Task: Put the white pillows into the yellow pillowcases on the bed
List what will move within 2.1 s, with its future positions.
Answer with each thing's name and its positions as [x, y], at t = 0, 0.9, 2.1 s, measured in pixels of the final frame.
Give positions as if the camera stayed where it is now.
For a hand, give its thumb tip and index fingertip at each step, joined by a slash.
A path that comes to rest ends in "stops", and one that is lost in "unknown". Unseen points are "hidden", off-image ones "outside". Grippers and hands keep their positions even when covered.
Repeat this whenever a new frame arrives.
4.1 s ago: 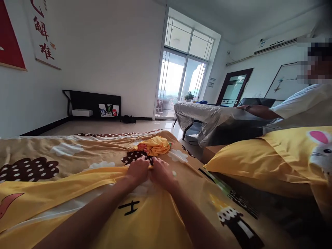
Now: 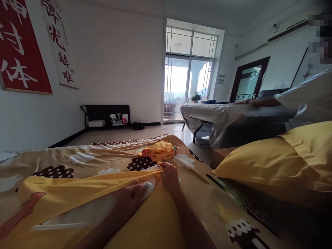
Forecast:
white pillow: [91, 211] [82, 209] [90, 201]
left hand: [146, 186]/[146, 196] [138, 177]/[143, 175] [153, 182]/[155, 177]

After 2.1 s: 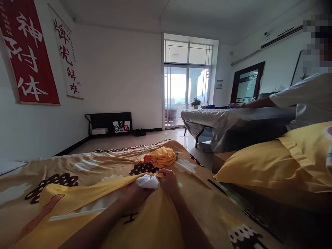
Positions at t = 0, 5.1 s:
yellow rabbit-print pillowcase: [109, 221] [53, 239]
white pillow: [96, 205] outside
right hand: [159, 177]/[155, 174] [175, 145]/[175, 146]

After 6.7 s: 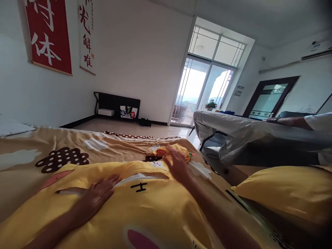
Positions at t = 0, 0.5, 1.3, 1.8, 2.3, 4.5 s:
yellow rabbit-print pillowcase: [114, 211] [108, 229] [107, 235] [105, 244] outside outside
left hand: [114, 189]/[121, 177] [144, 180]/[145, 176] [148, 192]/[148, 183] [146, 189]/[146, 182] [147, 191]/[146, 183] [80, 182]/[83, 181]
right hand: [165, 158]/[166, 148] [158, 206]/[154, 189] [207, 244]/[204, 235] outside/[219, 245] [224, 231]/[217, 213] [179, 193]/[173, 182]

